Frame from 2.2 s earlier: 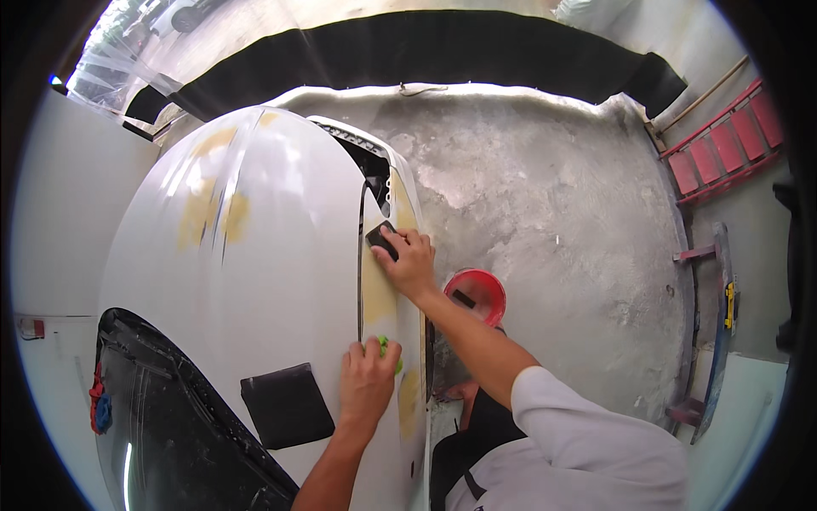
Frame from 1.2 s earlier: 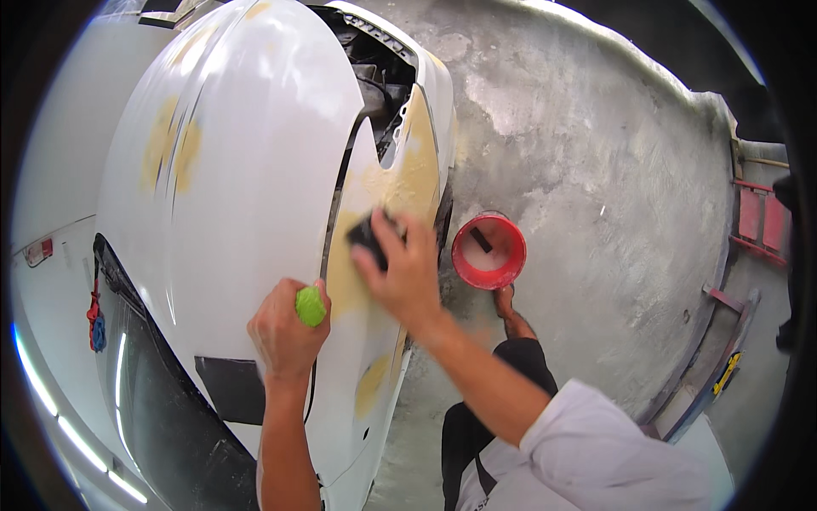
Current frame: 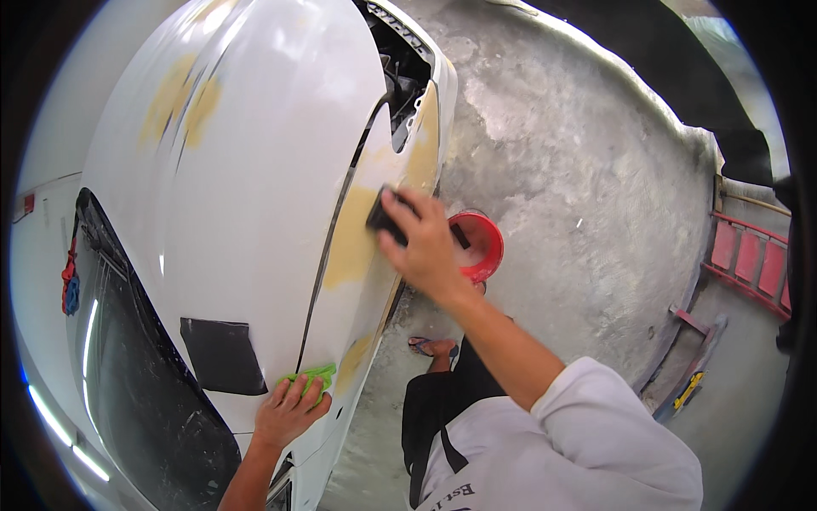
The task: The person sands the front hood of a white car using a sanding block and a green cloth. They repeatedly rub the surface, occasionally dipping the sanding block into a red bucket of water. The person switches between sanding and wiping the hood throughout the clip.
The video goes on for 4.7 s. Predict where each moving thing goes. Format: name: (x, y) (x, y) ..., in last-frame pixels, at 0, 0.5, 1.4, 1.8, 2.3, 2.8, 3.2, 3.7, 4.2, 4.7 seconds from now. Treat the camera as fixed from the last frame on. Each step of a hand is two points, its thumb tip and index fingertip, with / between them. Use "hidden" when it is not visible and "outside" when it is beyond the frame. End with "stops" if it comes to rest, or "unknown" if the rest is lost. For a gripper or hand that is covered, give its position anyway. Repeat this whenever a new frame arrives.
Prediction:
black sanding block: (391, 217) (400, 206) (391, 214) (385, 236) (377, 245) (372, 253) (398, 197) (393, 205) (378, 253) (377, 261)
green cloth: (314, 381) (301, 408) (299, 406) (301, 405) (301, 403) (300, 403) (299, 401) (302, 403) stops
left hand: (313, 397)/(320, 395) (301, 422)/(304, 425) (298, 417)/(303, 423) (297, 418)/(304, 422) (298, 417)/(302, 420) (292, 418)/(303, 420) (289, 417)/(302, 419) (296, 416)/(303, 418) (299, 417)/(305, 421) (302, 414)/(311, 417)
right hand: (383, 249)/(387, 210) (396, 257)/(364, 238) (387, 259)/(352, 239) (390, 259)/(354, 244) (382, 269)/(348, 253) (379, 275)/(348, 256) (373, 274)/(343, 250) (382, 252)/(359, 220) (386, 259)/(356, 240) (390, 252)/(358, 236)

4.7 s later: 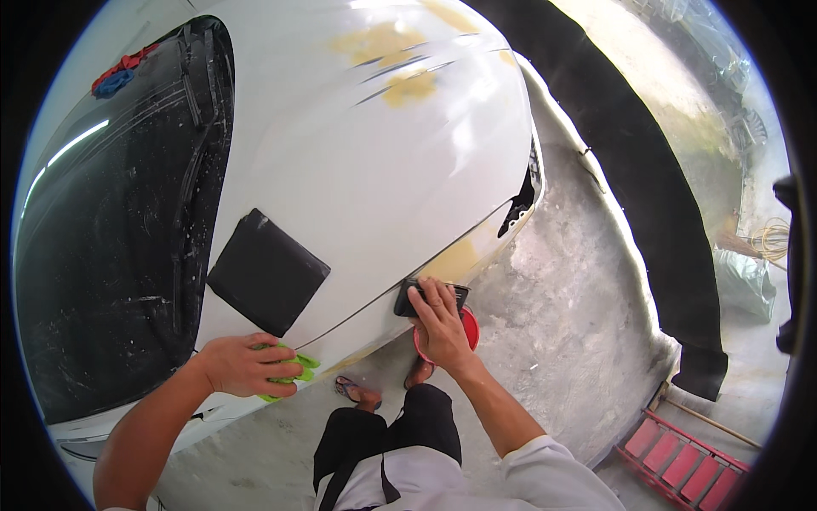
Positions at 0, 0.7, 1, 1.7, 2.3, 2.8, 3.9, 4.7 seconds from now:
black sanding block: (430, 299) (474, 266) (459, 275) (464, 265) (443, 267) (453, 271) (450, 269) (470, 313)
green cloth: (290, 370) (288, 370) (285, 370) (273, 360) (284, 364) (292, 367) (288, 365) (328, 392)
left hand: (276, 379)/(286, 386) (275, 379)/(282, 386) (267, 376)/(279, 384) (250, 367)/(272, 376) (261, 369)/(281, 379) (266, 367)/(290, 378) (262, 367)/(288, 378) (343, 391)/(343, 371)
right hand: (440, 300)/(435, 272) (448, 296)/(446, 265) (440, 296)/(446, 264) (422, 289)/(432, 258) (428, 277)/(453, 257) (442, 263)/(468, 266) (445, 256)/(471, 261) (488, 296)/(491, 274)

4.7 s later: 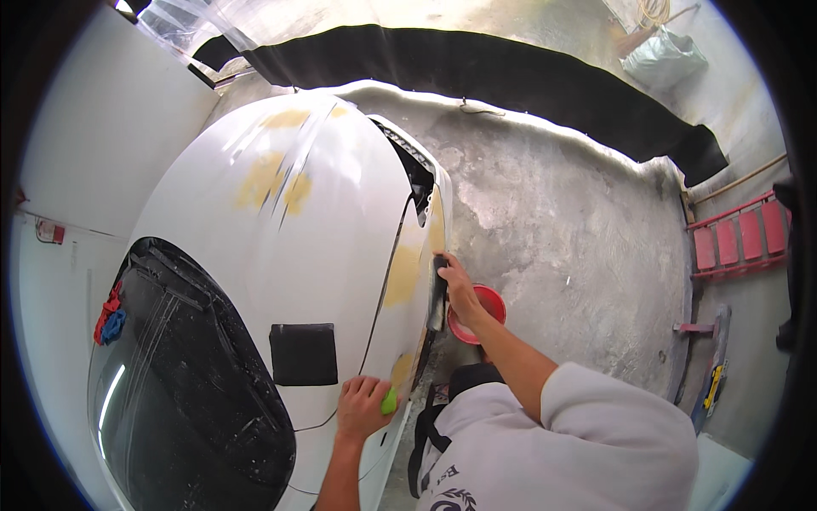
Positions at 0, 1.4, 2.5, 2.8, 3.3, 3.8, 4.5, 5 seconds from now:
black sanding block: (440, 287) (561, 282) (572, 313) (555, 284) (411, 290) (411, 279) (418, 291) (426, 252)
green cloth: (389, 400) (543, 286) (411, 305) (412, 251) (371, 395) (359, 405) stops
left hand: (399, 393)/(387, 380) (558, 297)/(550, 237) (404, 306)/(409, 302) (402, 244)/(400, 248) (366, 393)/(370, 385) (352, 425)/(369, 414) stops
right hand: (439, 268)/(434, 253) (567, 290)/(547, 259) (563, 322)/(571, 302) (544, 283)/(549, 267) (401, 289)/(412, 268) (400, 284)/(411, 266) (417, 297)/(401, 278) (416, 293)/(399, 271)

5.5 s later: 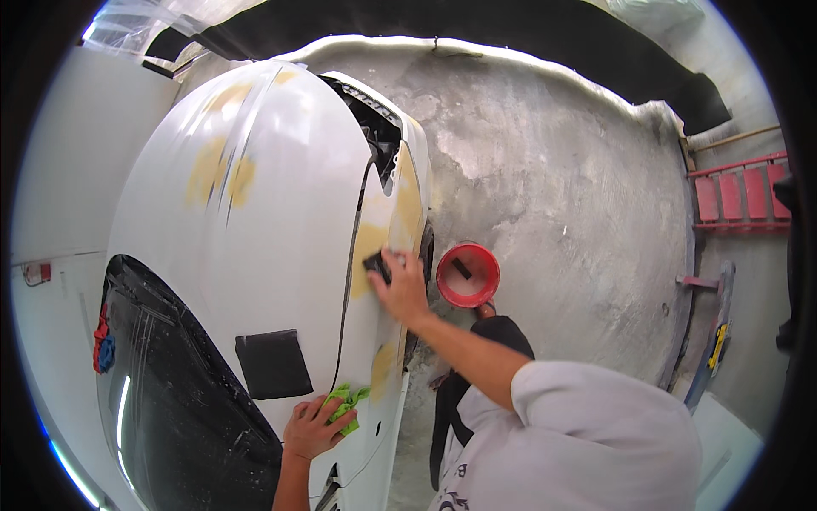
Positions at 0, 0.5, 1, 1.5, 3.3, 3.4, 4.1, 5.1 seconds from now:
black sanding block: (382, 273) (378, 290) (378, 258) (377, 255) (379, 278) (378, 293) (379, 268) (385, 241)
right hand: (370, 272)/(386, 245) (368, 265)/(388, 242) (368, 268)/(383, 243) (366, 262)/(386, 236) (367, 276)/(368, 249) (366, 284)/(365, 258) (371, 270)/(370, 248) (375, 246)/(381, 224)

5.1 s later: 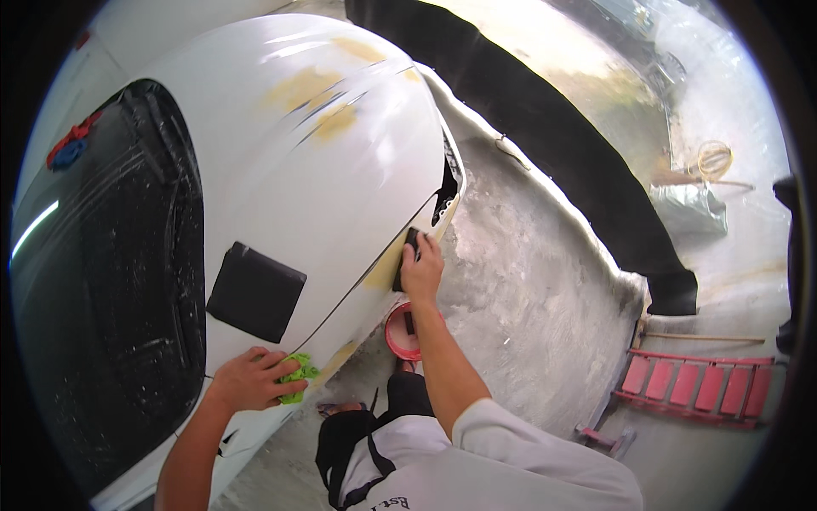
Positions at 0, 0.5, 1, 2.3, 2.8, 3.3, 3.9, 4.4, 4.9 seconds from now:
black sanding block: (408, 258) (380, 298) (402, 263) (391, 275) (421, 242) (401, 272) (370, 291) (404, 249) (392, 268)
right hand: (399, 257)/(414, 244) (386, 275)/(398, 259) (394, 263)/(406, 245) (392, 278)/(393, 252) (410, 271)/(406, 242) (396, 282)/(387, 257) (367, 273)/(385, 260) (394, 244)/(412, 237) (380, 260)/(397, 247)

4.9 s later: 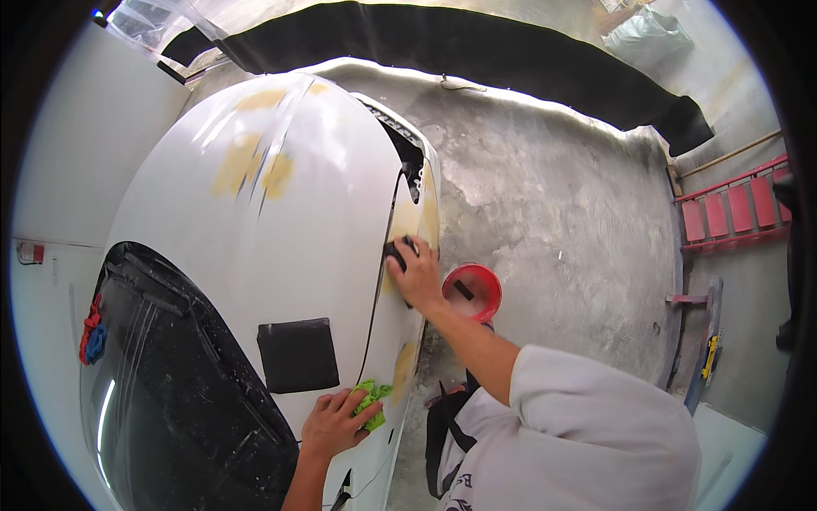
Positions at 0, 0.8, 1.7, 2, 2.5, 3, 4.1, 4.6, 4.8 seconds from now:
black sanding block: (402, 262) (396, 272) (401, 262) (403, 255) (411, 229) (409, 278) (415, 224) (404, 270) (413, 235)
right hand: (387, 262)/(396, 241) (386, 270)/(393, 251) (396, 267)/(389, 248) (399, 265)/(391, 246) (410, 259)/(397, 241) (409, 288)/(387, 269) (392, 267)/(385, 238) (386, 289)/(376, 259) (386, 265)/(386, 234)

